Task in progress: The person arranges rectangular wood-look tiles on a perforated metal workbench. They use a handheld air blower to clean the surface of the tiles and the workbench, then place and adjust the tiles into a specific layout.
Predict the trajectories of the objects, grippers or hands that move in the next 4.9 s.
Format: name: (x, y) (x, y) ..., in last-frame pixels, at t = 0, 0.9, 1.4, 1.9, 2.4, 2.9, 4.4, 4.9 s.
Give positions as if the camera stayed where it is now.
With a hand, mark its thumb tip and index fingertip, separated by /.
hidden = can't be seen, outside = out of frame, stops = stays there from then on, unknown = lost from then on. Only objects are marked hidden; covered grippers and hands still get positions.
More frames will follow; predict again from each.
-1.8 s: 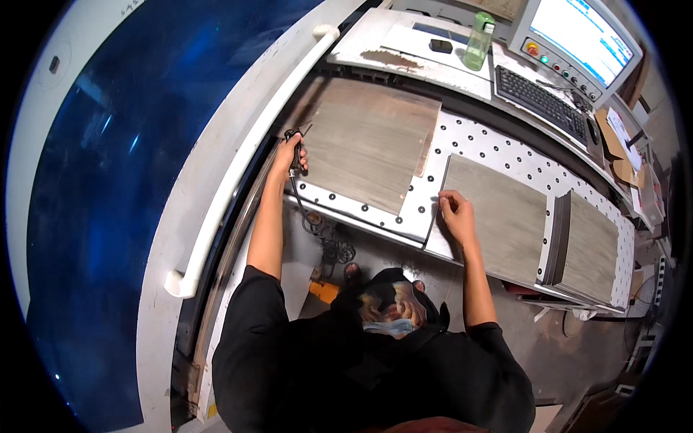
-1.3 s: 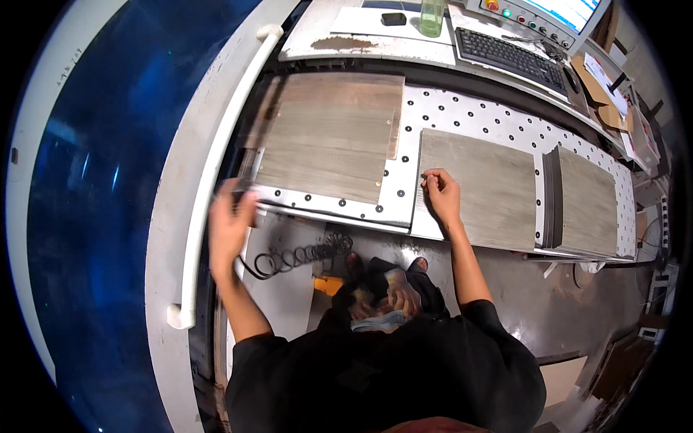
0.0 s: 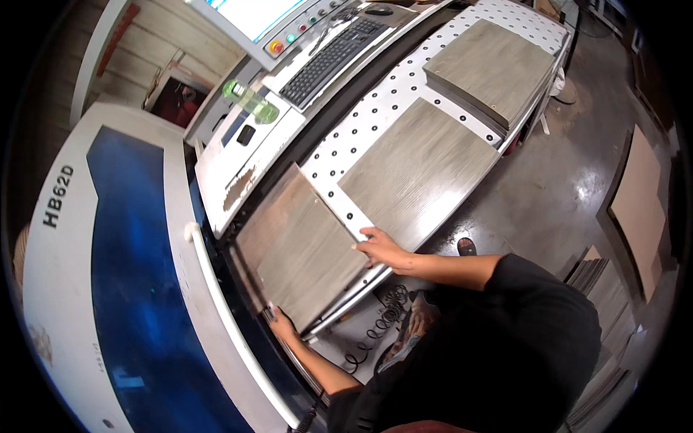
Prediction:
grey wood-look tile: (311, 263) (496, 80) (491, 62) stops
grey wood-look tile: (418, 171) (418, 171) (418, 171) (418, 171) (400, 182) (308, 242) (247, 267) (249, 268)
worn brown backing board: (279, 222) (279, 222) (282, 238) (282, 238) (266, 258) (260, 264) (265, 249) (266, 246)
left hand: (276, 306)/(286, 317) (447, 178)/(422, 163) (314, 271)/(289, 277) (308, 268)/(284, 280) (287, 289)/(268, 296) (274, 295)/(264, 299) (265, 291)/(255, 309) (267, 296)/(258, 312)
right hand: (355, 253)/(359, 237) (518, 109)/(536, 108) (508, 87)/(537, 90) (488, 116)/(498, 94) (451, 158)/(453, 139) (356, 219)/(351, 207) (316, 263)/(303, 247) (302, 283)/(287, 266)

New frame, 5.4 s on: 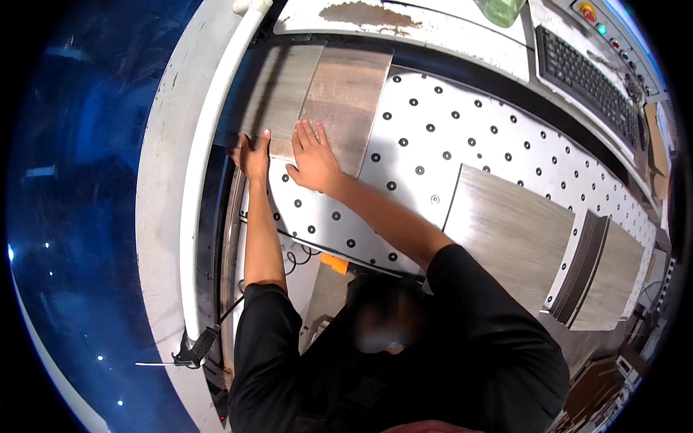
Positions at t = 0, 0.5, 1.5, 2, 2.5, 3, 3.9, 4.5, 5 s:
grey wood-look tile: (275, 91) (281, 94) (252, 313) stops
worn brown backing board: (319, 105) (317, 106) (302, 233) stops
left hand: (269, 131)/(240, 133) (274, 129)/(245, 128) (336, 227)/(320, 191) (385, 360)/(414, 323) (398, 375)/(433, 374) (378, 429)/(404, 432) outside (391, 432)/outside (404, 418)/(415, 420)
right hand: (289, 165)/(297, 130) (294, 160)/(299, 129) (343, 227)/(347, 202) (362, 310)/(364, 296) (393, 341)/(397, 328) (405, 424)/(422, 406) outside/(434, 428) outside/(439, 427) outside/(420, 414)

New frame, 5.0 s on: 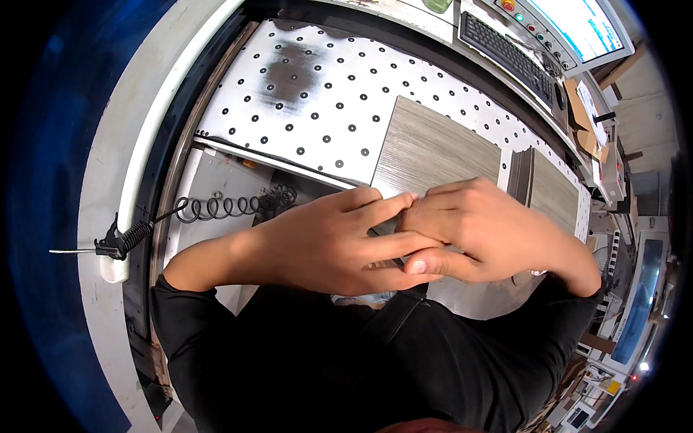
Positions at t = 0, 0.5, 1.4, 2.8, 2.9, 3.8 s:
black air blow gun with coiled hose: (112, 245) (112, 245) (112, 245) (399, 158) (398, 155) (249, 177)
grey wood-look tile: (291, 13) (291, 13) (291, 13) (291, 13) (291, 13) (277, 45)
left hand: (394, 272)/(411, 261) (377, 290)/(384, 276) (295, 231)/(302, 210) (344, 164)/(355, 125) (350, 175)/(360, 135) (247, 182)/(259, 188)
right hand: (413, 277)/(416, 238) (405, 290)/(429, 250) (362, 225)/(385, 202) (377, 159)/(375, 160) (372, 156)/(374, 153) (317, 97)/(312, 81)

